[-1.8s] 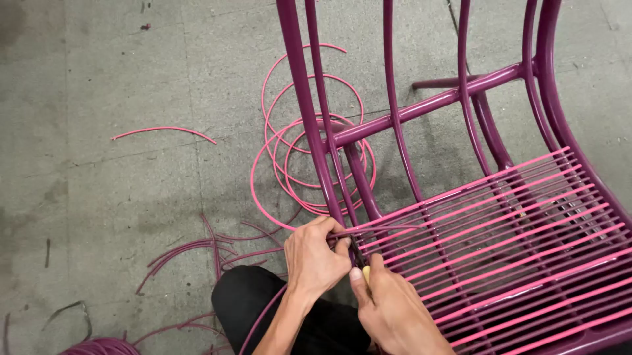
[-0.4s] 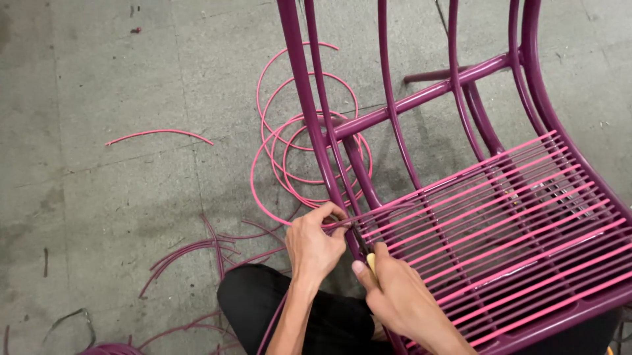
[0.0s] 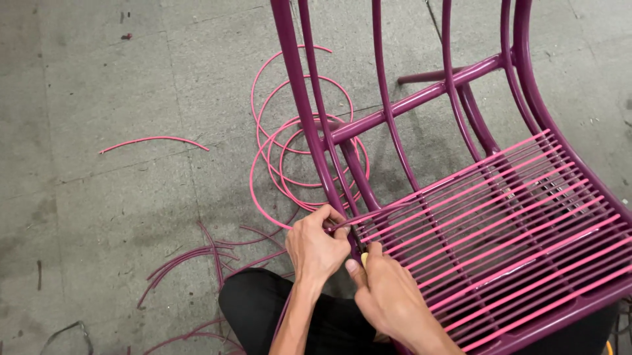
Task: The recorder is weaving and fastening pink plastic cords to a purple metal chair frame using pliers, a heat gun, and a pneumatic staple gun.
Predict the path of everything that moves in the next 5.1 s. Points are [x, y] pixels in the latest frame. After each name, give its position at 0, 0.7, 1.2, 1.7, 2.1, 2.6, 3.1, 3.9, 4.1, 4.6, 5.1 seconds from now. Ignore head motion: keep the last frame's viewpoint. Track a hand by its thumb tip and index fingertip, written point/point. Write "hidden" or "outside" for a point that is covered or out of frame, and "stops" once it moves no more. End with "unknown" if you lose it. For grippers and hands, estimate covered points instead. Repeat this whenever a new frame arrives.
yellow-handled cutting pliers: [362, 255] [364, 254] [370, 255] [397, 191] [370, 188] [368, 194] [415, 202] [452, 243] [486, 251] stops
coiled pink plastic cord: [307, 163] [314, 163] [316, 164] [326, 157] [325, 151] [329, 154] [326, 151] [358, 158] [365, 162] [346, 155] [346, 158]
purple plastic cord: [338, 226] [340, 225] [342, 226] [348, 211] [336, 204] [335, 212] [322, 217] [410, 210] [417, 181] [350, 164] [311, 181]
left hand: [345, 227]/[340, 222] [347, 227]/[341, 223] [347, 228]/[342, 224] [358, 212]/[343, 212] [341, 207]/[335, 209] [342, 211]/[339, 225] [337, 211]/[337, 225] [420, 194]/[410, 201] [435, 196]/[428, 200] [367, 162]/[376, 159] [317, 187]/[329, 192]
right hand: [351, 263]/[369, 258] [350, 253]/[365, 244] [356, 253]/[371, 256] [380, 198]/[394, 186] [351, 206]/[359, 198] [354, 212]/[357, 206] [391, 208]/[385, 199] [429, 249]/[441, 224] [428, 223]/[435, 182] [373, 201]/[363, 208] [438, 197]/[421, 203]

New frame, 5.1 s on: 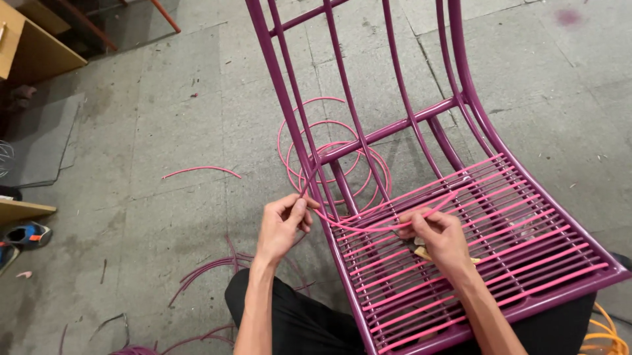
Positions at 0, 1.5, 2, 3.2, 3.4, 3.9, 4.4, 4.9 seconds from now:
yellow-handled cutting pliers: [427, 252] [427, 252] [427, 252] [462, 247] [488, 244] [474, 254] [475, 250] [489, 233]
coiled pink plastic cord: [336, 179] [354, 189] [356, 190] [368, 183] [368, 181] [371, 184] [370, 182] [363, 185]
purple plastic cord: [301, 195] [396, 219] [410, 223] [404, 203] [410, 208] [415, 214] [415, 212] [362, 230]
left hand: [305, 200]/[316, 206] [399, 222]/[411, 231] [408, 236]/[417, 227] [411, 199]/[420, 189] [424, 206]/[428, 200] [428, 215]/[433, 210] [429, 213]/[435, 206] [430, 216]/[429, 215]
right hand: [414, 215]/[402, 221] [424, 197]/[426, 174] [439, 190]/[440, 173] [441, 258]/[449, 239] [462, 246]/[457, 240] [448, 260]/[445, 247] [450, 245]/[449, 260] [465, 232]/[466, 229]

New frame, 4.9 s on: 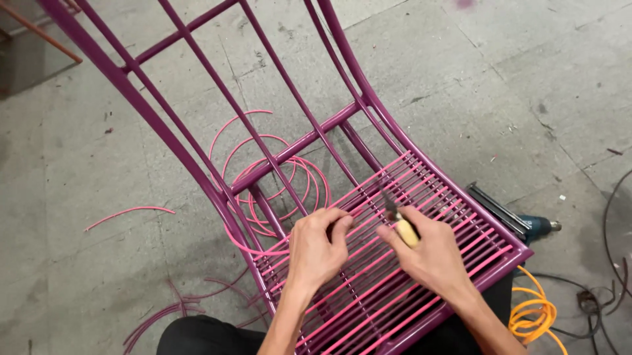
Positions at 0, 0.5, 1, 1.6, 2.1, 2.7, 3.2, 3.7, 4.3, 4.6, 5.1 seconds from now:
yellow-handled cutting pliers: [402, 226] [365, 258] stops
blue Bosch heat gun: [533, 227] [533, 227] [533, 227] [533, 227] [533, 227] [533, 227] [533, 227] [533, 227] [533, 227] [518, 224] [552, 157]
coiled pink plastic cord: [275, 199] [276, 198] [270, 199] [273, 196] [253, 192] [250, 196] [266, 190] [268, 181] [263, 175] [256, 182] [254, 189]
purple plastic cord: [281, 247] [276, 248] [269, 254] [333, 211] [183, 214] [261, 200] [291, 225] [282, 230] [274, 231] [267, 240] [255, 247]
left hand: [347, 218]/[348, 217] [332, 224]/[334, 221] [338, 225]/[343, 230] [331, 231]/[324, 228] [33, 266]/[31, 308] [190, 261]/[155, 235] [369, 187]/[372, 175] [349, 173]/[348, 174] [367, 169]/[367, 165] [365, 173]/[363, 172] [374, 170]/[374, 166]
right hand: [384, 227]/[388, 223] [451, 189]/[463, 168] [451, 211]/[462, 225] [368, 201]/[361, 197] [333, 167]/[339, 169] [362, 172]/[366, 177] [394, 169]/[394, 171] [473, 225]/[479, 222] [454, 239]/[461, 231] [479, 257]/[491, 249] [551, 181]/[561, 177]

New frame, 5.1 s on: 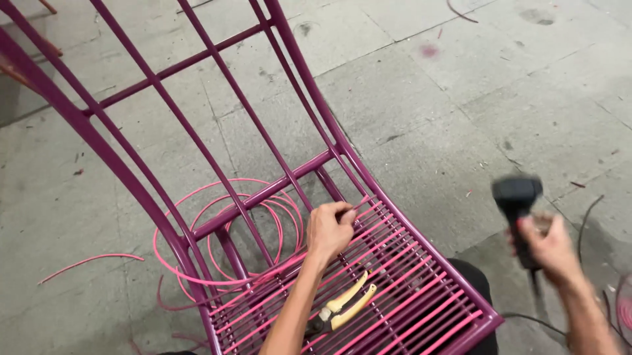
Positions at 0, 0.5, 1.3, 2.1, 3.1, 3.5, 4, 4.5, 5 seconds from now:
blue Bosch heat gun: [519, 205] [433, 209] [429, 239] [430, 235] [408, 219] [418, 214] [428, 213] [421, 213] [426, 211]
coiled pink plastic cord: [229, 232] [221, 233] [216, 234] [218, 232] stops
purple plastic cord: [227, 294] [205, 295] [190, 279] [182, 257] [191, 267] stops
left hand: [351, 211]/[352, 207] [352, 210]/[351, 207] [342, 204]/[344, 197] [350, 212]/[353, 209] [351, 217]/[353, 215] [348, 214]/[347, 219] [351, 213]/[348, 217] [351, 216]/[355, 211] [352, 214]/[355, 210]
right hand: [523, 221]/[533, 216] [473, 217]/[456, 240] [490, 250]/[444, 259] [475, 247]/[440, 258] [454, 230]/[428, 258] [463, 234]/[432, 255] [469, 230]/[435, 252] [455, 233]/[429, 250] [461, 234]/[432, 261]

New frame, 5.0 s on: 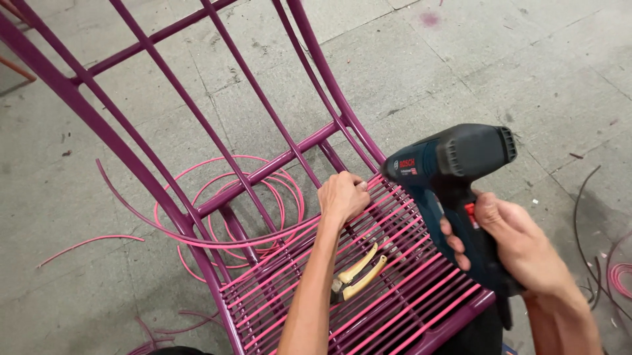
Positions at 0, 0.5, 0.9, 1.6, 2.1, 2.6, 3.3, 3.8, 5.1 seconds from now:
purple metal chair frame: [306, 227] [306, 227] [306, 227] [306, 227] [306, 227] [306, 227] [307, 238] [307, 245] [310, 241]
blue Bosch heat gun: [449, 170] [459, 168] [571, 126] [449, 206] [462, 197] stops
coiled pink plastic cord: [230, 205] [234, 203] [236, 203] [240, 210] [248, 206] [253, 207] [249, 213] [251, 215] [251, 200]
purple plastic cord: [207, 244] [213, 242] [210, 244] [215, 254] [236, 246] [238, 241] [273, 203] [272, 237] [266, 258]
left hand: [363, 187]/[364, 183] [361, 185]/[364, 180] [359, 191]/[359, 190] [355, 195]/[356, 193] [365, 193]/[362, 190] [384, 178]/[384, 170] [229, 313]/[224, 310] [226, 317]/[208, 314] [378, 208]/[380, 201]
right hand: [480, 195]/[449, 225] [489, 196]/[459, 222] [555, 164]/[545, 144] [448, 199]/[452, 195] [369, 190]/[364, 187] [392, 170]/[390, 182] [389, 184]/[389, 196] [386, 215]/[388, 220] [405, 198]/[399, 193]

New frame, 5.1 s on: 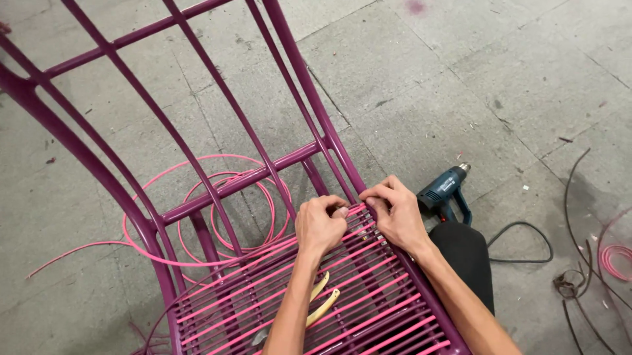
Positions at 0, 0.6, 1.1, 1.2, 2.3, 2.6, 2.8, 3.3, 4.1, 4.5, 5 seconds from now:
right hand: [370, 199]/[364, 194] [367, 211]/[364, 201] [367, 214]/[367, 205] [367, 213]/[367, 205] [377, 194]/[368, 193] [373, 202]/[365, 200] stops

